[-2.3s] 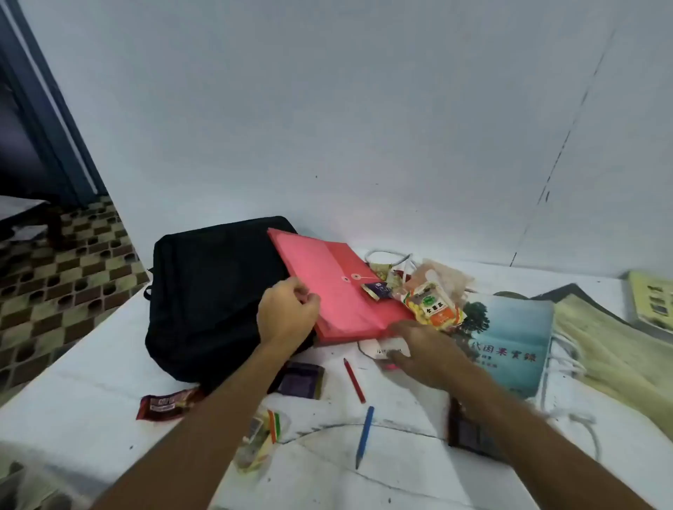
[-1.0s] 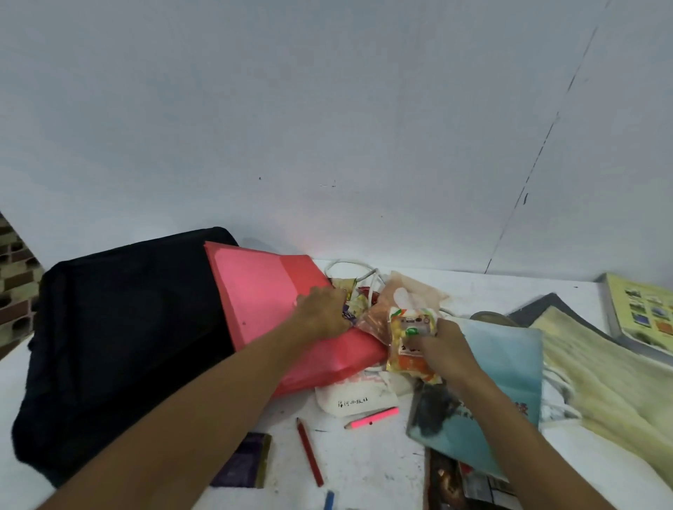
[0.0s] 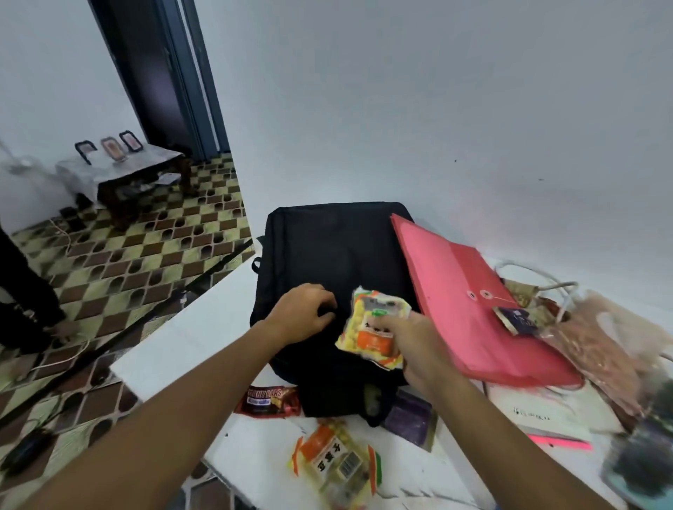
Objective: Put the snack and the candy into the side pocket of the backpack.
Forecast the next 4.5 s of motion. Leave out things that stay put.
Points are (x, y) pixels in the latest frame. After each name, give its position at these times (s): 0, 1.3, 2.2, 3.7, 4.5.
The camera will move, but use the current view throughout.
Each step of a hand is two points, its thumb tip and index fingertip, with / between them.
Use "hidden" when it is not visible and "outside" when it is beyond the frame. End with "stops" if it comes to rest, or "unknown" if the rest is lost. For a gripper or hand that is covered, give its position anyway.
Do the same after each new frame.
dark red snack packet: (269, 401) (269, 401) (249, 407) hidden hidden
yellow snack packet with orange and green edges: (336, 463) (336, 463) (336, 463) (335, 469) (336, 483)
left hand: (334, 314)/(333, 310) (327, 238)/(333, 237) (311, 261)/(323, 269) (313, 269)/(329, 265) (306, 282)/(326, 268)
right hand: (368, 323)/(366, 315) (346, 270)/(346, 268) (267, 429)/(263, 407) (326, 440)/(346, 430) (320, 486)/(304, 434)

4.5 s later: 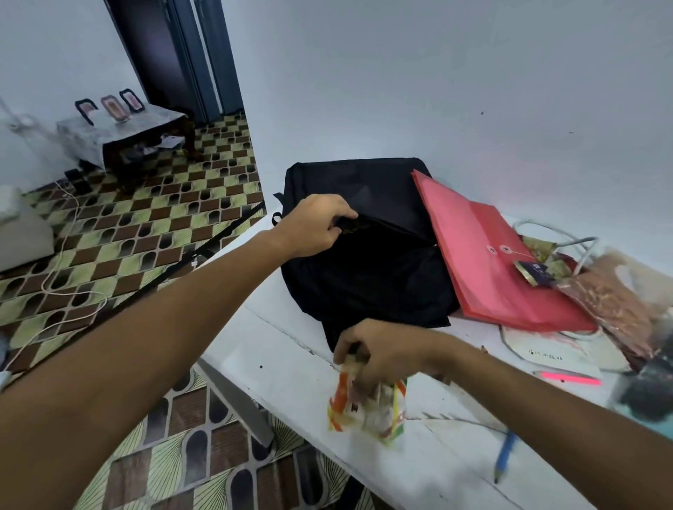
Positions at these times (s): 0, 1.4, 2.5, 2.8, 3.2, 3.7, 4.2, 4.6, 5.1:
black backpack: (363, 250) (369, 252) (366, 244) (376, 245) (379, 249) (380, 247) (359, 227) (362, 230) (377, 235)
yellow snack packet with orange and green edges: (367, 403) (366, 225) hidden hidden hidden hidden hidden hidden hidden
left hand: (334, 229)/(352, 215) (349, 215)/(357, 197) (337, 213)/(356, 199) (360, 213)/(371, 199) (363, 216)/(374, 201) (344, 198)/(368, 182) (339, 176)/(364, 167) (343, 177)/(366, 166) (401, 202)/(389, 200)
right hand: (355, 401)/(336, 362) (418, 363)/(418, 348) (364, 249)/(354, 243) (521, 244)/(510, 235) (517, 262)/(510, 244) (400, 224)/(381, 208) (349, 190)/(341, 193) (360, 218)/(359, 216) (450, 234)/(435, 236)

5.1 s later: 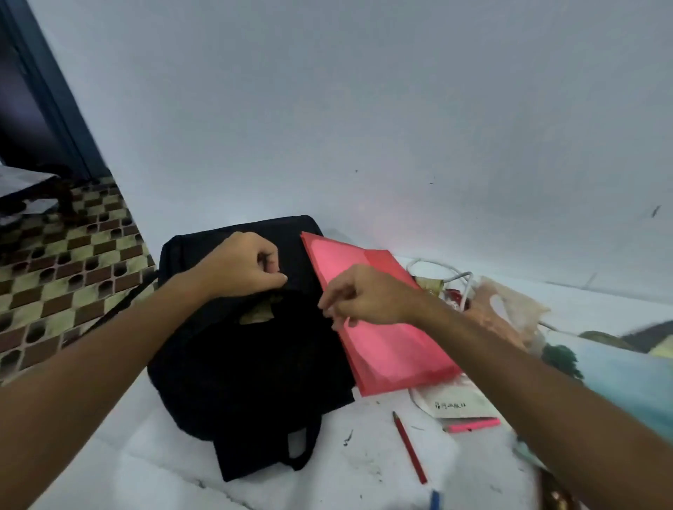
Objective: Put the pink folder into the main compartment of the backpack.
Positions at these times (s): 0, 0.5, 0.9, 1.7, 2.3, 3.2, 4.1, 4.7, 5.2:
black backpack: (250, 336) (272, 335) (272, 335) (272, 335) (272, 335) (272, 335) (261, 337) (266, 323) (266, 323)
pink string-tie folder: (373, 321) (381, 310) (381, 239) (649, 363) (667, 355) stops
small purple and gold candy packet: (429, 286) (429, 286) (429, 286) (429, 286) (429, 286) (392, 259) hidden hidden hidden
left hand: (284, 280)/(271, 280) (339, 272)/(318, 259) (345, 189)/(348, 169) (539, 324)/(535, 293) (430, 280)/(433, 263) (307, 308)/(306, 289) (240, 244)/(250, 243) (356, 281)/(361, 274) (471, 310)/(476, 313)
right hand: (338, 307)/(324, 311) (412, 327)/(403, 316) (425, 258)/(431, 257) outside (530, 263)/(531, 249) (399, 271)/(393, 261) (255, 295)/(254, 289) (458, 286)/(455, 283) (482, 322)/(488, 302)

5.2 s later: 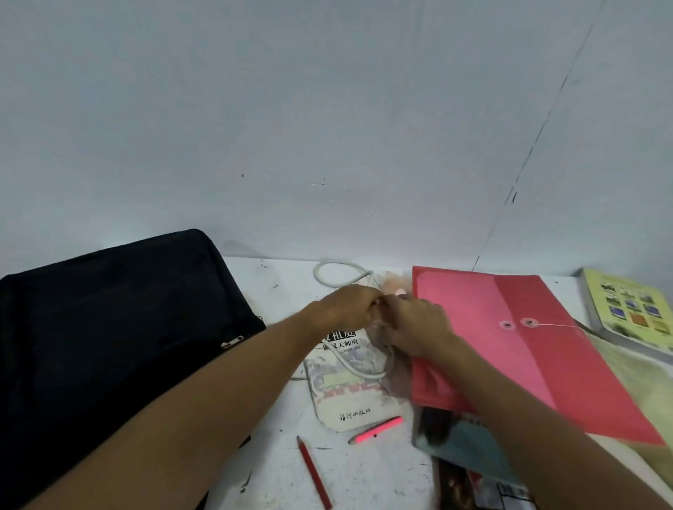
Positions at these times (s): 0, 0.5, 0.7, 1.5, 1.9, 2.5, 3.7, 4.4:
black backpack: (116, 363) (116, 363) (116, 363) (116, 363) (116, 363) (115, 394) (119, 386) (119, 386)
small red candy: (363, 297) (363, 297) (363, 297) (358, 281) (259, 272) (107, 371) (148, 381) (148, 381)
clear bag of orange snacks: (395, 300) (413, 298) (399, 304) (402, 306) (402, 306) (402, 306) (402, 306) (412, 312)
left hand: (368, 311)/(375, 312) (331, 312)/(340, 315) (324, 314)/(333, 322) (264, 312)/(282, 299) (142, 395)/(144, 354) (66, 306)/(83, 298) (363, 391)/(366, 356) (391, 343)/(401, 322)
right hand: (380, 321)/(385, 299) (410, 291)/(415, 287) (394, 309)/(399, 302) (360, 286)/(359, 278) (254, 282)/(253, 274) (108, 372)/(99, 357) (411, 367)/(400, 344) (434, 330)/(417, 329)

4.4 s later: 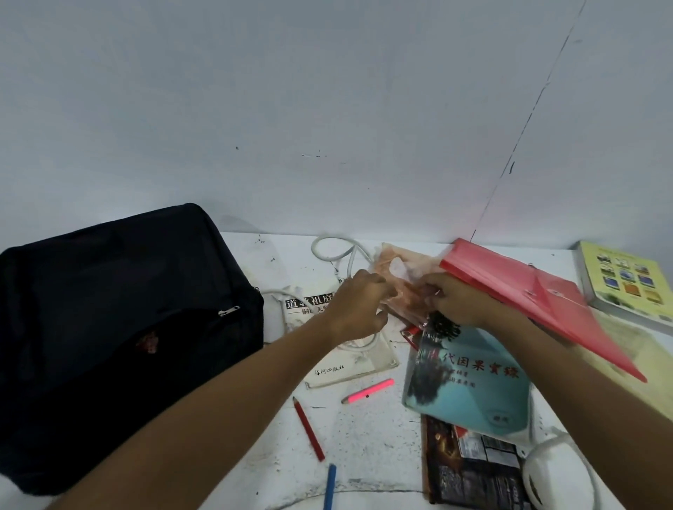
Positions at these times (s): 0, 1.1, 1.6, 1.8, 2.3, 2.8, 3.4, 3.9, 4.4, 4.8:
black backpack: (121, 339) (121, 339) (121, 339) (121, 339) (121, 339) (119, 351) (115, 352) (122, 350) (122, 347) (65, 266)
clear bag of orange snacks: (406, 282) (355, 222) (242, 236) (215, 240) (212, 302) (197, 318) (170, 320) (106, 304) hidden hidden
left hand: (384, 310)/(394, 290) (321, 222)/(331, 228) (200, 242)/(225, 244) (175, 244)/(189, 244) (144, 307)/(161, 270) (114, 365)/(98, 346) (34, 275)/(53, 261) (39, 290)/(47, 281) (92, 457)/(125, 397) outside
right hand: (427, 298)/(410, 297) (386, 241)/(388, 245) (285, 240)/(289, 235) (253, 244)/(257, 248) (203, 325)/(178, 342) (202, 334)/(182, 312) (148, 323)/(159, 308) (96, 316)/(105, 316) (273, 370)/(233, 350) (194, 208)/(169, 198)

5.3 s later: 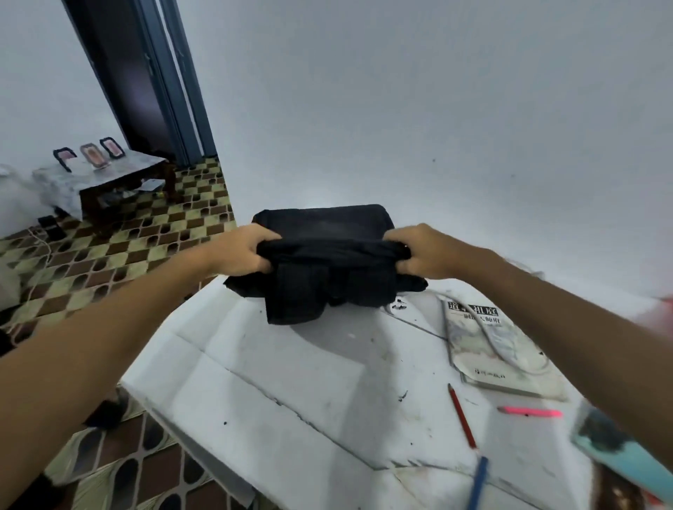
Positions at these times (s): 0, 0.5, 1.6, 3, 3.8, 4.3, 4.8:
black backpack: (328, 261) (327, 301) (440, 288) (440, 288) (440, 288) (440, 288) (325, 303)
brown Siip snack bag: (620, 491) (620, 491) (620, 491) outside (447, 330) (379, 305) (377, 304)
teal book with tree cover: (623, 447) (623, 447) (644, 336) (592, 345) stops
left hand: (269, 271)/(275, 267) (387, 304)/(396, 283) (641, 368)/outside (663, 449)/outside (447, 315)/(456, 301) (339, 279)/(332, 275) (312, 318)/(314, 295)
right hand: (401, 266)/(393, 261) (399, 351)/(377, 332) outside outside (509, 295)/(485, 300) (388, 322)/(384, 311) (387, 323)/(384, 312)

